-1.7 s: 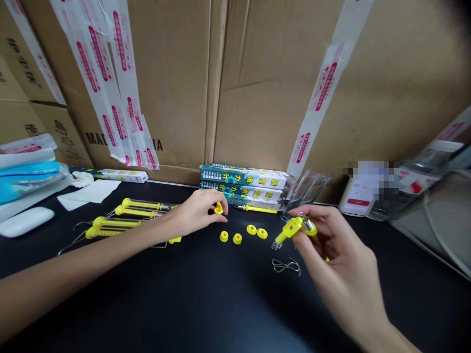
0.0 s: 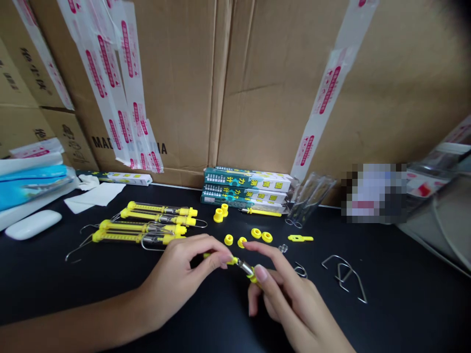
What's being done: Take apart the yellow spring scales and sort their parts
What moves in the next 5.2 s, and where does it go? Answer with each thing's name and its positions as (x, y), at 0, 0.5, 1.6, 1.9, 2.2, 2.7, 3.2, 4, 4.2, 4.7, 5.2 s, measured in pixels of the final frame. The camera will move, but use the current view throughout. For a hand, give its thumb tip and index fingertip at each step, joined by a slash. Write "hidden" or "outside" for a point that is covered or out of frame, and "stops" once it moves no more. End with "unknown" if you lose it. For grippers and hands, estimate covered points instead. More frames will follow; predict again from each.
yellow rod with metal spring: (253, 277) (249, 282) (256, 307) (254, 296) (222, 314) (193, 329) (226, 274) (232, 280) hidden hidden hidden
flat yellow slotted piece: (230, 260) (228, 266) (249, 261) (220, 234) (240, 248) (244, 268) (243, 281) (240, 286) (243, 282) (238, 284) (243, 286)
left hand: (229, 252)/(233, 261) (239, 272)/(237, 263) (246, 281)/(242, 284) (245, 268)/(244, 271) (241, 277)/(232, 310) (239, 262)/(225, 309) (232, 251)/(220, 292) (234, 261)/(217, 301) (241, 263)/(218, 299) (237, 258)/(211, 300) (236, 260)/(217, 308)
right hand: (259, 264)/(241, 247) (249, 272)/(233, 259) (235, 286)/(242, 285) (251, 261)/(243, 277) (252, 280)/(238, 246) (252, 277)/(235, 277) (241, 274)/(228, 273) (239, 291)/(244, 300) (243, 285)/(240, 284) (247, 286)/(234, 283) (235, 295)/(236, 289)

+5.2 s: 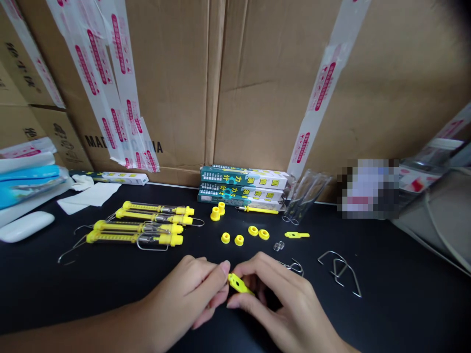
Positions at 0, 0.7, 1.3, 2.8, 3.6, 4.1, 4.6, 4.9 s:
yellow rod with metal spring: hidden hidden hidden (233, 268) (264, 233) (257, 214) (255, 214) (262, 217)
flat yellow slotted piece: (239, 284) (244, 288) (244, 282) (296, 244) hidden hidden hidden hidden
left hand: (232, 259)/(213, 307) (229, 273)/(218, 311) (231, 268)/(212, 304) (223, 232)/(217, 247) (226, 238)/(221, 236) (234, 262)/(231, 271) (199, 275)/(215, 281) (166, 251)/(168, 233)
right hand: (231, 294)/(232, 287) (230, 285)/(236, 315) (238, 278)/(228, 305) (293, 231)/(294, 234) (273, 237)/(263, 234) (283, 222)/(258, 211) (274, 228)/(256, 220) (269, 222)/(255, 216)

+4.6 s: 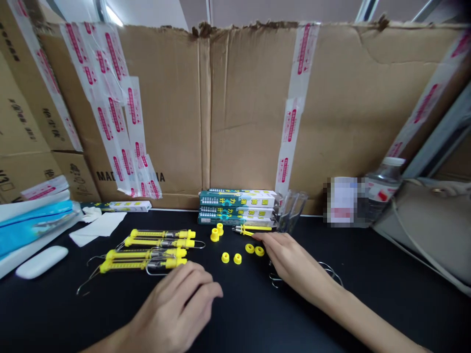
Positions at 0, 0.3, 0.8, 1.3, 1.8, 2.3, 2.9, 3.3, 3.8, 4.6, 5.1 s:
yellow spring scale: (141, 265) (141, 265) (162, 280) (190, 286) (180, 280) (189, 296) (192, 293) (194, 298) stops
yellow round knob nut: (183, 262) (183, 262) (205, 287) (236, 291) (228, 291) (239, 300) (241, 298) (245, 296) (245, 304) stops
left hand: (206, 292)/(220, 297) (175, 274)/(176, 257) (191, 293)/(198, 279) (227, 295)/(228, 282) (204, 285)/(220, 281) (217, 299)/(232, 292) (224, 298)/(232, 304) (231, 301)/(234, 299) (229, 306)/(238, 298) (237, 306)/(236, 300) (235, 307)/(239, 302)
right hand: (268, 245)/(252, 239) (264, 240)/(251, 234) (226, 312)/(222, 285) (234, 290)/(237, 297) (227, 290)/(238, 305) (244, 302)/(251, 319) (251, 302)/(247, 320) (240, 295)/(242, 298) (255, 307)/(252, 328) (248, 299)/(256, 314) (254, 318)/(243, 317)

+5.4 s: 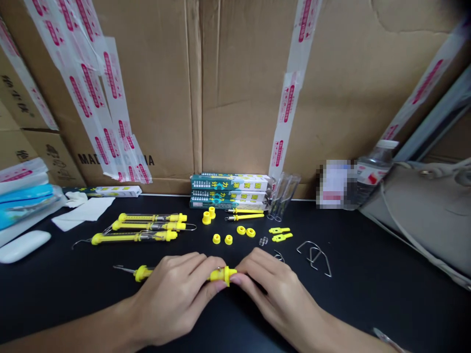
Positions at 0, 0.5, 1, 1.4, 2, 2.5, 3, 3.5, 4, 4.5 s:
yellow round knob nut: (233, 275) (233, 278) (232, 278) (233, 280) (233, 279) (233, 275) (234, 277) (234, 278) (234, 277) (240, 264)
right hand: (236, 277)/(233, 283) (233, 294)/(234, 287) (235, 290)/(233, 287) (236, 284)/(234, 275) (234, 286)/(233, 279) (235, 281)/(233, 272) (235, 283)/(234, 279) (233, 288)/(234, 279) (235, 286)/(236, 284) (243, 271)/(230, 263)

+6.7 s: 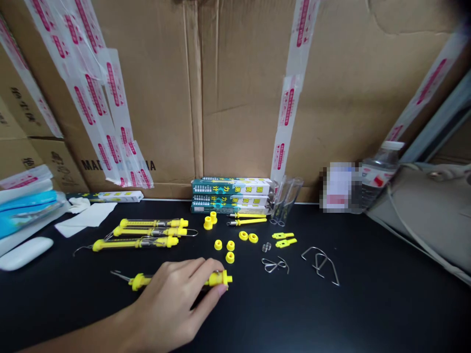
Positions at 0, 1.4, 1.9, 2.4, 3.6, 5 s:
yellow spring scale: (180, 281) (180, 281) (181, 278) (190, 269) (189, 275) (184, 278)
left hand: (219, 283)/(225, 277) (220, 282)/(225, 277) (219, 281)/(224, 267) (198, 286)/(225, 247) (222, 277)/(227, 261) (217, 274)/(224, 276)

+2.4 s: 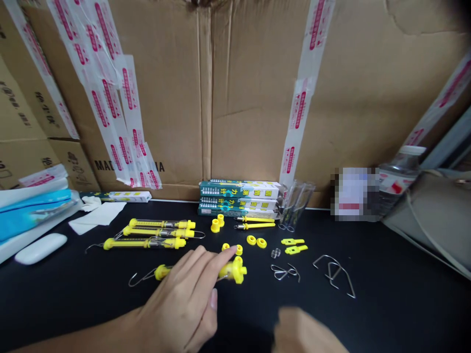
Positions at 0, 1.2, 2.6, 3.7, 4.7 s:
yellow spring scale: (199, 272) (198, 278) (193, 281) (188, 296) (192, 312)
left hand: (207, 289)/(235, 250) (232, 281)/(236, 265) (228, 278)/(234, 281) (223, 294)/(235, 282) (268, 261)/(249, 285)
right hand: (238, 328)/(236, 321) (235, 294)/(252, 308) (248, 285)/(245, 271) (238, 310)/(251, 337) (248, 287)/(248, 297)

